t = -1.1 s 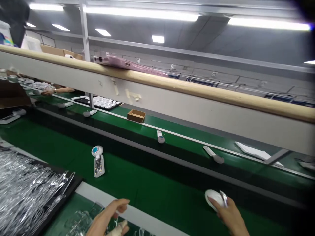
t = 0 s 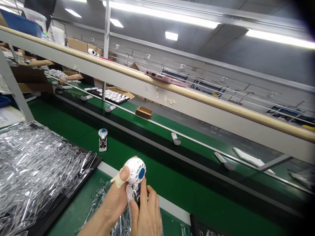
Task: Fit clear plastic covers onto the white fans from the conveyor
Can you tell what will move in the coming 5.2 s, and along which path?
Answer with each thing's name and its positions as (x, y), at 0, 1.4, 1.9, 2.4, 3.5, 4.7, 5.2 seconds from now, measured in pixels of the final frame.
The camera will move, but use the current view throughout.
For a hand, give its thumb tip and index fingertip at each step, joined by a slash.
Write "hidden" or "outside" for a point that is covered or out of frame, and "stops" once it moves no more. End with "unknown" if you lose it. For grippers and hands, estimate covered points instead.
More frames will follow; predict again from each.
white handheld fan: (135, 180) (149, 156) (126, 146) stops
clear plastic cover: (135, 195) (152, 164) (130, 151) stops
left hand: (129, 167)/(134, 158) (145, 155)/(141, 154) (138, 172)/(135, 166) (125, 197)/(122, 189) (126, 204)/(123, 196) stops
right hand: (132, 198)/(142, 177) outside/(188, 234) outside/(182, 235) outside outside outside outside

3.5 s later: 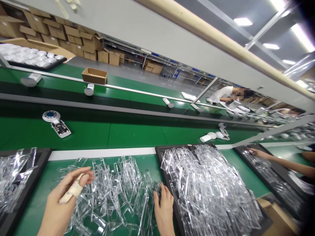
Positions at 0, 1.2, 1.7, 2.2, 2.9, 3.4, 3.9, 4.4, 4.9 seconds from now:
bunch of clear plastic covers: (157, 191) (157, 190) (152, 180) (150, 178) (162, 168) (165, 217) (165, 218) (170, 217) (167, 211)
left hand: (89, 176)/(88, 170) (88, 178)/(87, 171) (89, 178)/(88, 170) (89, 177)/(88, 172) (92, 180)/(91, 173) (144, 226)/(146, 201) (154, 222)/(151, 199) (159, 226)/(163, 207) (151, 213)/(154, 203)
right hand: (158, 191)/(160, 184) (161, 195)/(161, 186) (156, 186)/(154, 176) (151, 186)/(154, 172) (159, 175)/(161, 164) (164, 207)/(161, 202) (160, 208)/(158, 204) (164, 205)/(163, 201) unknown

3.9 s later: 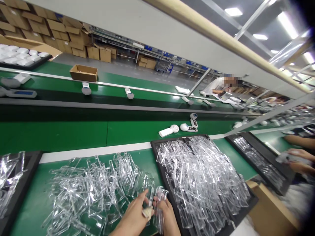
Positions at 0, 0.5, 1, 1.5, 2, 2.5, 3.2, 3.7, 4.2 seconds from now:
white handheld fan: (169, 130) (169, 130) (169, 130) (169, 130) (169, 130) (169, 130) (169, 130) (125, 131) (123, 121)
bunch of clear plastic covers: (160, 206) (163, 206) (161, 200) (159, 196) (158, 189) (149, 194) (147, 166) (151, 164) (151, 164)
clear plastic cover: hidden hidden hidden hidden hidden hidden hidden (158, 166) (153, 152)
left hand: (151, 212)/(148, 191) (155, 215)/(159, 197) (148, 204)/(150, 195) (144, 217)/(146, 200) (147, 223)/(144, 203) (148, 215)/(143, 192) (146, 170)/(141, 161) (135, 136)/(132, 125) (120, 114)/(123, 113)

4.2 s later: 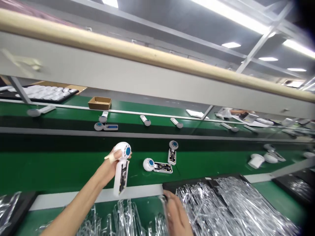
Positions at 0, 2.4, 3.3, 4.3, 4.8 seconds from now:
white handheld fan: (122, 167) (23, 162) stops
white handheld fan: (157, 167) (115, 166) (95, 198) (73, 160) (57, 158)
white handheld fan: (173, 151) (173, 151) (173, 151) (173, 151) (105, 151)
clear plastic cover: (164, 206) (20, 169) stops
clear plastic cover: hidden (160, 209) (103, 218) (75, 168) (55, 165)
left hand: (123, 151)/(126, 148) (116, 159)/(109, 155) (113, 183)/(119, 175) (81, 153)/(73, 153) (114, 139)/(112, 138)
right hand: (161, 194)/(158, 187) (170, 212)/(168, 198) (117, 210)/(119, 185) outside unknown

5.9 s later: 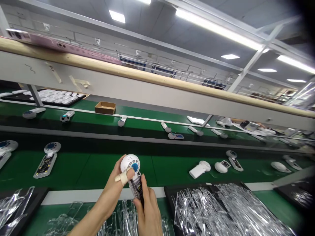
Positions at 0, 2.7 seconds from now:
white handheld fan: (133, 176) (89, 155)
white handheld fan: (199, 170) (150, 174)
clear plastic cover: (137, 187) (88, 160)
left hand: (134, 168)/(131, 160) (143, 153)/(147, 154)
right hand: (137, 197)/(142, 177) (155, 190)/(159, 174)

